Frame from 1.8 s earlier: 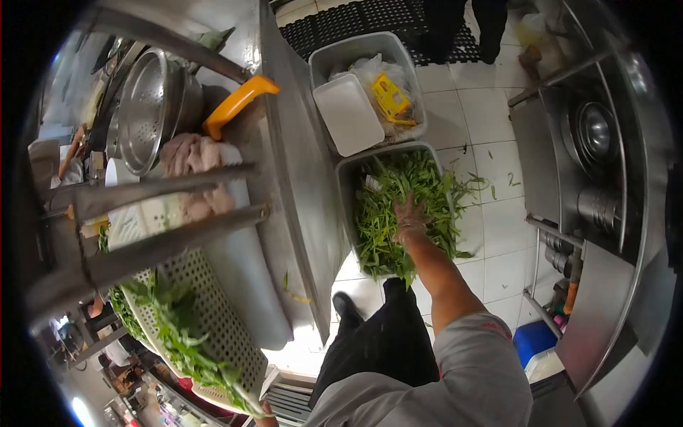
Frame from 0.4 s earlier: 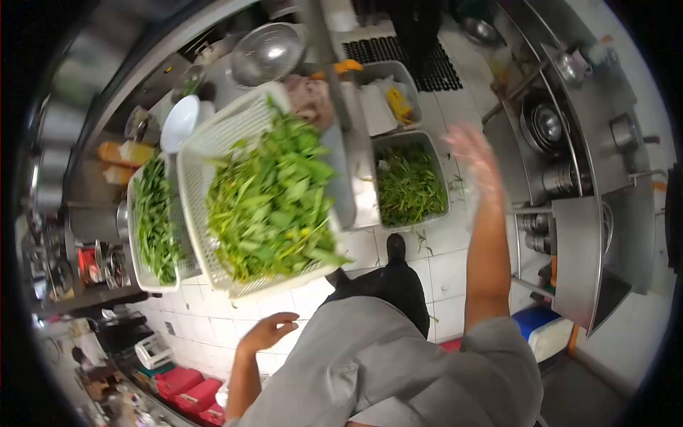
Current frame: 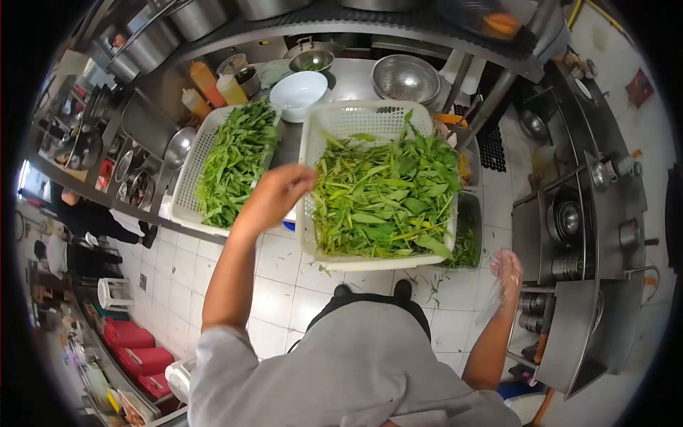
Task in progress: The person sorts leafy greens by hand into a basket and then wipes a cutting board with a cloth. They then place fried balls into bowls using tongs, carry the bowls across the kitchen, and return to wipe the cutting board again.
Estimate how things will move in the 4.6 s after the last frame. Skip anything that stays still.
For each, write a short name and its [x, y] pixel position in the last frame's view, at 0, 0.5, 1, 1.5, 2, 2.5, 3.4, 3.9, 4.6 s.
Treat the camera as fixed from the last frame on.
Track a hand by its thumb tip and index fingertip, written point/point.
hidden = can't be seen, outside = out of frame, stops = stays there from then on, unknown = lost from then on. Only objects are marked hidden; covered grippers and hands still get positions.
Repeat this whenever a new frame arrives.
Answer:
thin water spinach stalk: hidden [344, 173] [362, 159] [387, 186] [369, 209] [369, 226] [378, 219] hidden hidden
left hand: [312, 183]/[314, 175] [334, 185]/[339, 175] [359, 155]/[356, 147] [383, 181]/[384, 176] [364, 208]/[366, 203] [353, 213]/[359, 212] [372, 224]/[373, 217] [348, 215]/[345, 198] [333, 169]/[342, 162]
right hand: [502, 251]/[501, 247] [501, 231]/[501, 221] [494, 226]/[494, 213] [428, 196]/[427, 177] [425, 209]/[425, 198] [394, 225]/[392, 215] [390, 206]/[393, 204] [449, 186]/[446, 181] [473, 201]/[469, 197]

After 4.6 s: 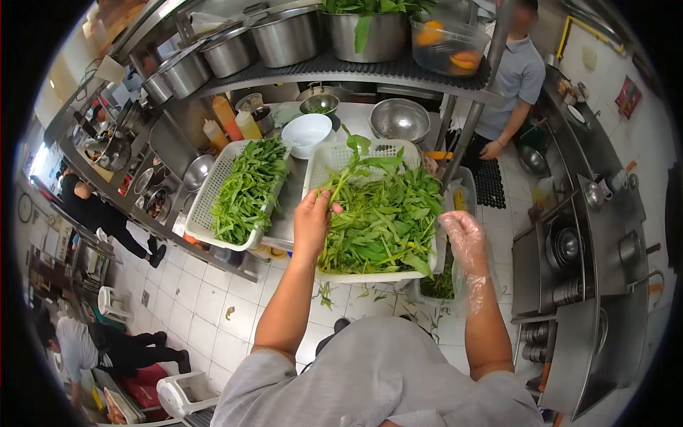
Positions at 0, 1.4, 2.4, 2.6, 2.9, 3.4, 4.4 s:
leafy water spinach stalk: [355, 162] [521, 274] hidden hidden hidden hidden hidden
handful of long water spinach stalks: hidden hidden [358, 199] [369, 171] [370, 175] [358, 184] [401, 159]
left hand: [327, 189]/[335, 185] [486, 233]/[488, 219] [336, 199]/[335, 193] [331, 162]/[335, 147] [333, 176]/[334, 162] [321, 191]/[320, 187] [370, 191]/[371, 192]
right hand: [447, 217]/[444, 214] [541, 255]/[539, 252] [498, 235]/[496, 239] [502, 239]/[499, 241] [499, 247]/[496, 249] [484, 240]/[480, 244] [447, 166]/[446, 158]

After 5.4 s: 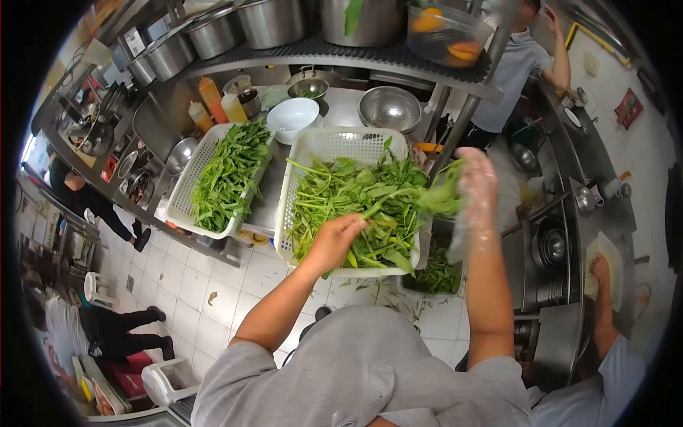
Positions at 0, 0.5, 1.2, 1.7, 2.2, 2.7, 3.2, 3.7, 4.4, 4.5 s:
handful of long water spinach stalks: [406, 195] [414, 175] hidden hidden hidden hidden hidden hidden hidden hidden
bunch of leafy water spinach tips: [444, 195] [488, 255] [475, 279] [435, 273] [453, 274] [419, 268] [440, 200] [473, 207] [494, 290] [480, 282]
leafy water spinach stalk: hidden hidden hidden hidden [361, 135] [377, 179] [381, 202] [437, 209] hidden hidden
small bundle of water spinach stalks: hidden hidden hidden hidden hidden hidden hidden hidden [325, 190] [343, 181]
left hand: [364, 219]/[366, 218] [417, 163]/[419, 164] [315, 201]/[317, 189] [312, 174]/[316, 164] [340, 162]/[346, 158] [367, 206]/[365, 186] [371, 220]/[375, 210] [426, 220]/[429, 212] [309, 199]/[315, 189] [310, 187]/[313, 177]
right hand: [468, 150]/[463, 148] [519, 210]/[514, 214] [501, 238]/[495, 241] [458, 225]/[448, 232] [471, 233]/[464, 239] [391, 214]/[389, 197] [389, 217]/[386, 208] [491, 192]/[491, 190] [531, 253]/[525, 251] [517, 241]/[510, 239]

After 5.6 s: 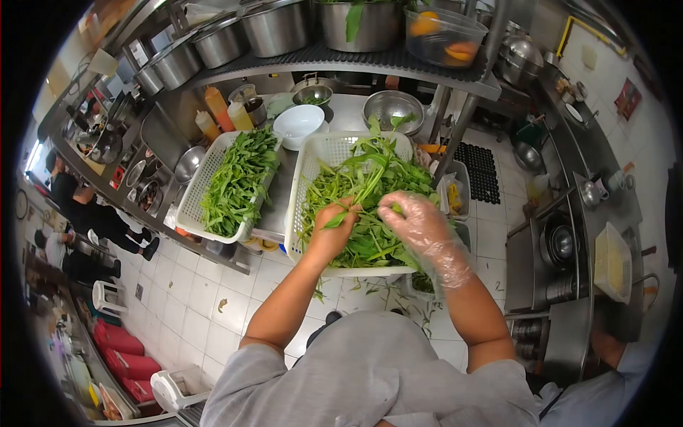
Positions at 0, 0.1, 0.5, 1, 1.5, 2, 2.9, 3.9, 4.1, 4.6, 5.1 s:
bunch of leafy water spinach tips: [411, 254] [395, 244] [375, 267] [449, 240] [427, 178] [426, 187] [484, 204] [529, 240] [527, 268] [499, 270] [466, 263]
small bundle of water spinach stalks: [371, 176] [370, 180] [361, 175] [363, 181] [388, 198] [379, 212] [408, 211] [463, 227] hidden hidden hidden
left hand: [355, 205]/[356, 199] [358, 208]/[357, 197] [358, 203]/[363, 201] [355, 209]/[356, 205] [368, 214]/[368, 203] [369, 224]/[368, 218] [386, 217]/[381, 216] [459, 229]/[459, 214] [416, 211]/[420, 199] [330, 208]/[330, 194] [333, 186]/[332, 188]
right hand: [387, 209]/[389, 200] [376, 217]/[381, 207] [384, 205]/[370, 214] [490, 197]/[478, 211] [413, 217]/[412, 208] [384, 208]/[384, 203] [438, 217]/[435, 204] [559, 202]/[556, 197] [555, 237]/[549, 234] [527, 231]/[521, 229] [489, 225]/[482, 228]

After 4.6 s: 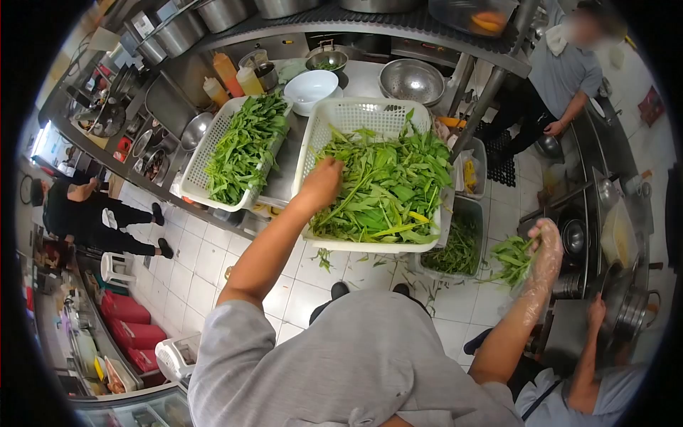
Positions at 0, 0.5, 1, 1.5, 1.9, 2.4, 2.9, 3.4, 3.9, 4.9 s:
bunch of leafy water spinach tips: [513, 259] [480, 248] [499, 190] [481, 201] [522, 188] [506, 190] [498, 224] [506, 272] [498, 257] [471, 263]
leafy water spinach stalk: hidden [357, 139] [411, 175] [479, 188] [498, 215] hidden hidden hidden hidden hidden
left hand: [339, 177]/[340, 162] [343, 154]/[342, 156] [398, 184]/[394, 180] [469, 206]/[473, 199] [494, 244]/[499, 219] [377, 172]/[377, 168] [502, 200]/[500, 195] [495, 205]/[498, 192] [343, 199]/[352, 177] [345, 189]/[338, 185]
right hand: [546, 223]/[540, 219] [509, 211]/[500, 213] [445, 193]/[445, 179] [510, 170]/[503, 167] [554, 159]/[546, 154] [542, 162]/[533, 157] [522, 188]/[511, 187] [547, 240]/[543, 240] [539, 220]/[532, 224] [508, 222]/[505, 228]

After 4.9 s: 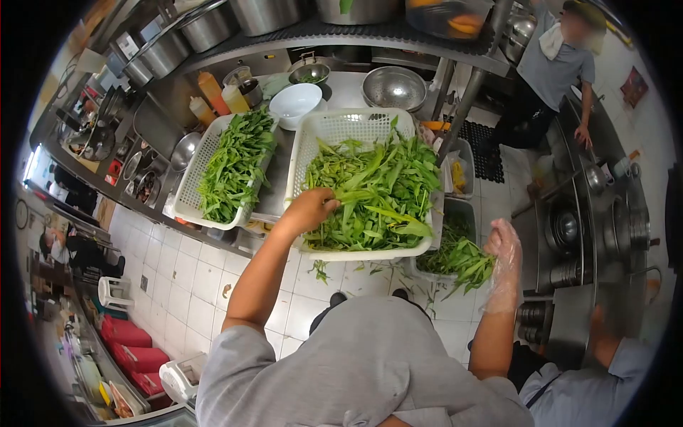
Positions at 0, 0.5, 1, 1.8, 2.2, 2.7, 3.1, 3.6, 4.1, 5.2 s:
bunch of leafy water spinach tips: [465, 262] [459, 252] [462, 258] [476, 259] [453, 257] [456, 254] [486, 185] [483, 179] [504, 212] [477, 246]
narrow-leaved water spinach sprig: [357, 194] [311, 144] [373, 158] hidden hidden hidden hidden hidden hidden hidden
broad-leaved water spinach sprig: hidden hidden hidden [346, 166] [343, 138] [373, 146] [411, 172] [414, 188] [468, 182] hidden
left hand: [337, 200]/[329, 196] [305, 166]/[313, 166] [367, 178]/[370, 172] [325, 187]/[322, 178] [332, 166]/[341, 159] [362, 170]/[362, 173] [392, 186]/[403, 180] [404, 188]/[400, 191] [471, 200]/[468, 193] [375, 171]/[377, 167]
right hand: [499, 219]/[496, 224] [486, 203]/[479, 209] [489, 213]/[483, 218] [495, 220]/[491, 223] [465, 210]/[463, 213] [464, 218]/[461, 220] [422, 188]/[420, 174] [430, 191]/[427, 180] [535, 173]/[529, 168] [474, 196]/[472, 191]

